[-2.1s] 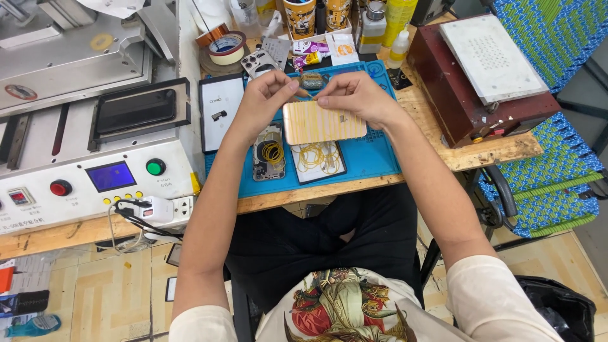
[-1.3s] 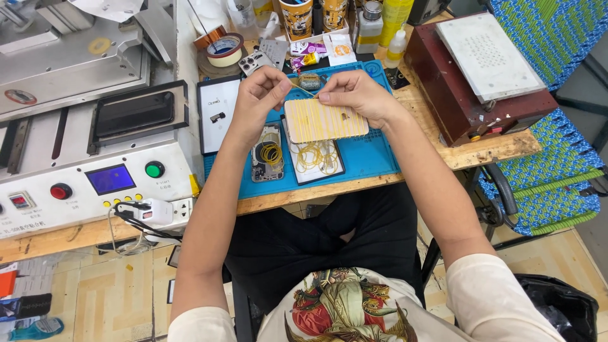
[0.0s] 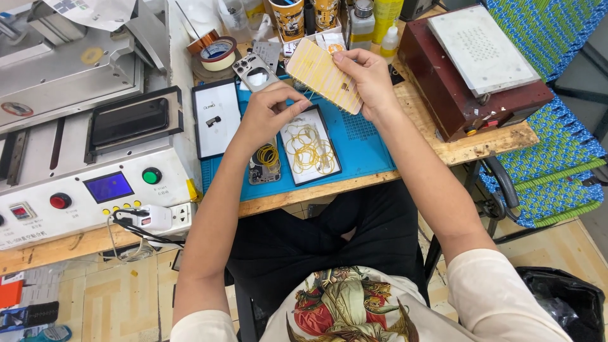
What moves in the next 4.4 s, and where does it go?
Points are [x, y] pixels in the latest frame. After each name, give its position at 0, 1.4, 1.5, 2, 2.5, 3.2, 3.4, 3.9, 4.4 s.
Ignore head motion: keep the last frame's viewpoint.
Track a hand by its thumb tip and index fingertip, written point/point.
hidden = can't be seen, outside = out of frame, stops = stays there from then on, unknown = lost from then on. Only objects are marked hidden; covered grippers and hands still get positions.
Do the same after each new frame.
right hand: [333, 56]/[335, 58] [327, 64]/[330, 68] [324, 67]/[329, 67] stops

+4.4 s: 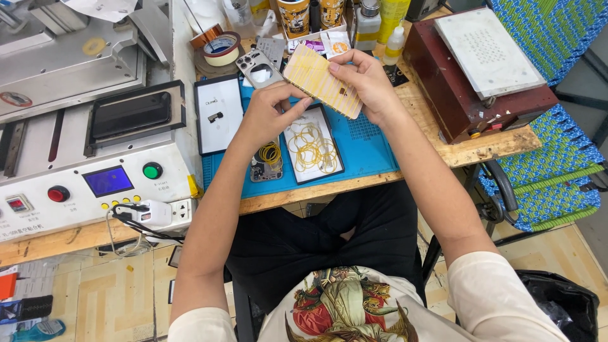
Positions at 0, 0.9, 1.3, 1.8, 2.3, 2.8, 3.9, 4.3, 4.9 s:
gold phone wrapped in rubber bands: [323, 82] [322, 81] [337, 65] [338, 65] [325, 91] [319, 100] [327, 74] [326, 77] [326, 92]
yellow rubber band: hidden hidden [317, 86] [318, 87] hidden hidden [315, 93] [315, 97] [311, 102]
left hand: [308, 102]/[309, 102] [308, 102]/[309, 102] [307, 98]/[304, 112] [307, 98]/[302, 123] [309, 107]/[312, 108] [305, 120]/[305, 116] [310, 100]/[319, 102] [312, 102]/[319, 106] [311, 111]/[314, 101]
right hand: [329, 68]/[333, 66] [328, 68]/[332, 67] [348, 51]/[349, 50] [349, 50]/[347, 51] [328, 71]/[326, 70] [321, 83]/[322, 81] [337, 57]/[339, 59] [334, 59]/[336, 60] [326, 74]/[327, 76]

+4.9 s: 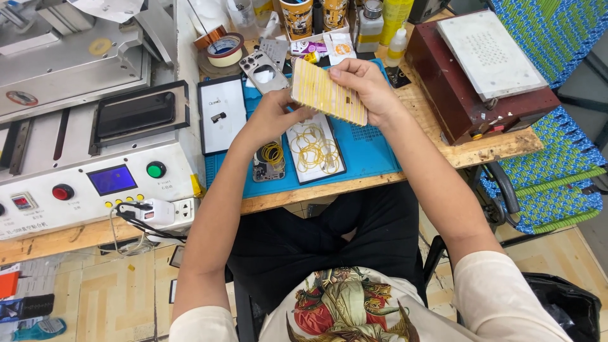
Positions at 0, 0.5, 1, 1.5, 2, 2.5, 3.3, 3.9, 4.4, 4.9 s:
gold phone wrapped in rubber bands: [329, 92] [331, 144] [329, 129] [331, 98] [326, 77] [322, 76] [320, 75] [321, 75] [311, 67] [332, 54]
left hand: [314, 111]/[317, 102] [303, 106]/[309, 105] [298, 88]/[321, 96] [313, 101]/[323, 96] [312, 98]/[317, 103] [306, 93]/[309, 90] [300, 88]/[286, 49] [300, 88]/[285, 46] [290, 78]/[264, 38] [313, 134]/[306, 128]
right hand: [329, 74]/[331, 76] [320, 124]/[319, 123] [321, 108]/[323, 107] [329, 75]/[332, 80] [340, 56]/[340, 58] [334, 61]/[338, 61] [333, 63]/[336, 59] [333, 64]/[335, 60] [325, 79]/[324, 52] [345, 55]/[350, 45]

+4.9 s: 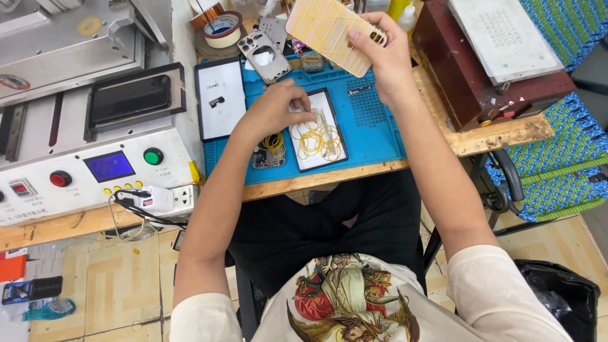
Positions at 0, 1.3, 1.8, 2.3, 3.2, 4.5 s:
gold phone wrapped in rubber bands: [334, 33] [324, 98] [320, 99] [321, 114] [321, 119] [325, 112]
yellow rubber band: [313, 117] [284, 71] [307, 69] [305, 84] [304, 82] [299, 78]
left hand: [315, 120]/[307, 113] [283, 57]/[283, 54] [300, 73]/[300, 61] [295, 61]/[304, 84] [299, 64]/[300, 95] [272, 56]/[303, 57]
right hand: [349, 34]/[354, 23] [317, 89]/[309, 77] [312, 84]/[306, 76] [311, 99]/[307, 93] [311, 104]/[305, 97] [316, 92]/[307, 89]

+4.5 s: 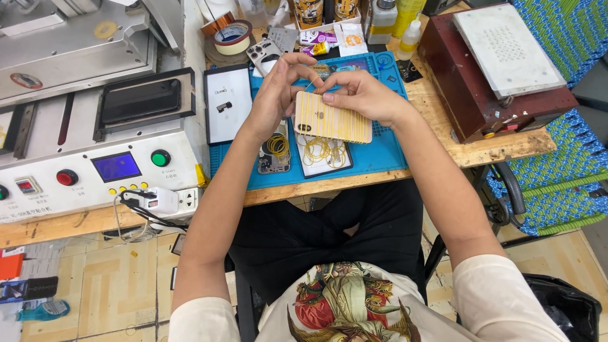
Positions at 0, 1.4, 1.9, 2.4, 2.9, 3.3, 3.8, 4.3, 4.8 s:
gold phone wrapped in rubber bands: [333, 119] [349, 70] [343, 112] [341, 129] [342, 101] [343, 73] [341, 76] [336, 72] [337, 67]
yellow rubber band: [310, 85] [316, 72] [307, 97] hidden hidden hidden hidden hidden hidden
left hand: [285, 62]/[313, 65] [308, 77]/[308, 80] [311, 93]/[294, 96] [306, 75]/[327, 90] [320, 89]/[322, 94] [310, 77]/[314, 87] [312, 79]/[314, 78] [307, 74]/[303, 72] [305, 75]/[310, 68]
right hand: [324, 99]/[315, 96] [354, 48]/[350, 44] [333, 86]/[326, 87] [328, 113]/[318, 109] [336, 80]/[331, 76] [349, 50]/[348, 45] [345, 56]/[343, 50] [342, 56]/[342, 42] [346, 51]/[353, 40]

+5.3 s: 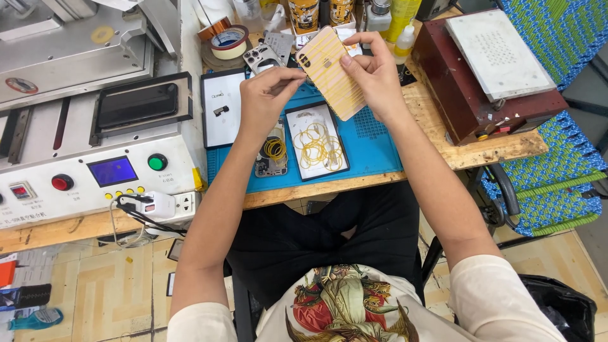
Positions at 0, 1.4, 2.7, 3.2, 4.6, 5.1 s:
gold phone wrapped in rubber bands: [333, 73] [310, 85] [313, 90] [312, 91] [331, 71] [329, 69]
left hand: [301, 81]/[305, 75] [305, 78]/[298, 59] [307, 79]/[295, 66] [306, 79]/[295, 69] [304, 77]/[305, 70] [304, 77]/[304, 72]
right hand: [342, 57]/[347, 46] [323, 83]/[319, 70] [321, 86]/[314, 72] [320, 88]/[314, 71] [340, 56]/[343, 42] [342, 55]/[350, 44]

